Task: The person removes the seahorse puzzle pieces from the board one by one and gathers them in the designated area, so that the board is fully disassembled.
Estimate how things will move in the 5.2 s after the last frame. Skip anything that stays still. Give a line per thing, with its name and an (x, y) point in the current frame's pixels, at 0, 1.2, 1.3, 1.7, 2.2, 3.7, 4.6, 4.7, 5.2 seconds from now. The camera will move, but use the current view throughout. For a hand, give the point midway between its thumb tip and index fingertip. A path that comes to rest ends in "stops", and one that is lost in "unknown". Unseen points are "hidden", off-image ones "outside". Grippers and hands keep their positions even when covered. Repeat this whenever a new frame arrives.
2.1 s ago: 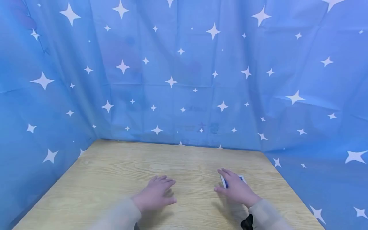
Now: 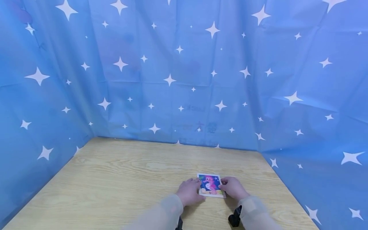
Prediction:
white square puzzle board: (211, 185) (180, 189) stops
blue-green puzzle piece: (203, 178) (203, 178) (203, 178) (203, 178) (203, 178) (203, 178) (170, 183) stops
left hand: (208, 191) (177, 195) (176, 196) (175, 197) (174, 196) (178, 201) stops
right hand: (225, 185) (194, 194) (193, 194) (193, 195) (194, 196) (177, 182) (174, 184) stops

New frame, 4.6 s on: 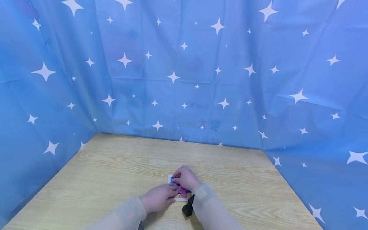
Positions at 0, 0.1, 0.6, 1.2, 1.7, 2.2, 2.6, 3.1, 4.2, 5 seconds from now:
blue-green puzzle piece: (174, 180) (173, 180) (174, 179) (174, 179) (174, 179) (174, 179) (173, 178) (174, 178) (174, 178) (179, 174)
right hand: (178, 181) (177, 181) (177, 180) (177, 180) (176, 180) (176, 181) (176, 180) (176, 181) (178, 177) (185, 173)

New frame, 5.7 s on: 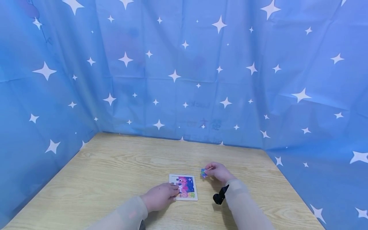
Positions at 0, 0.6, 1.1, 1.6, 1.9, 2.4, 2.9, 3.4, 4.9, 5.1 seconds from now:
blue-green puzzle piece: (204, 172) (212, 174) stops
right hand: (210, 171) (218, 174) (218, 174) (218, 174) (218, 173) (204, 169) (185, 174) (182, 181) stops

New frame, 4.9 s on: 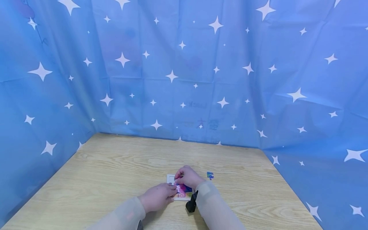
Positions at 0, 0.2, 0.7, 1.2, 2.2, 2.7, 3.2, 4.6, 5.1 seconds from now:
pink seahorse head puzzle piece: (179, 178) (179, 178) (179, 177) (180, 177) (180, 178) (180, 178) (180, 178) (180, 176) (192, 174)
right hand: (180, 181) (180, 181) (180, 180) (181, 179) (183, 179) (183, 179) (184, 177) (184, 175) (196, 173)

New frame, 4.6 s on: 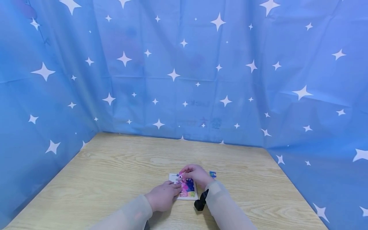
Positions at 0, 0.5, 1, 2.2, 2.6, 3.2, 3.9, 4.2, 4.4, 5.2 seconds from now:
pink seahorse head puzzle piece: (182, 176) (194, 174) (215, 174) (224, 174) stops
left hand: (184, 194) (184, 194) (183, 194) (183, 194) (183, 194) (184, 194) (188, 195) (192, 194) stops
right hand: (186, 174) (198, 172) (220, 172) (229, 174) (218, 168) (193, 175) (191, 182) stops

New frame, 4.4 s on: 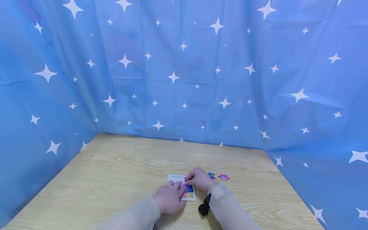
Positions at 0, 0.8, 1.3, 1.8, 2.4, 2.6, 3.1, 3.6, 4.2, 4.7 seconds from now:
dark blue puzzle piece: (188, 181) (188, 181) (188, 180) (189, 179) (189, 178) (189, 179) (188, 178) (188, 179) (196, 176) (214, 175)
right hand: (190, 183) (190, 183) (190, 183) (190, 181) (190, 180) (191, 180) (192, 178) (193, 178) (202, 174) (219, 174)

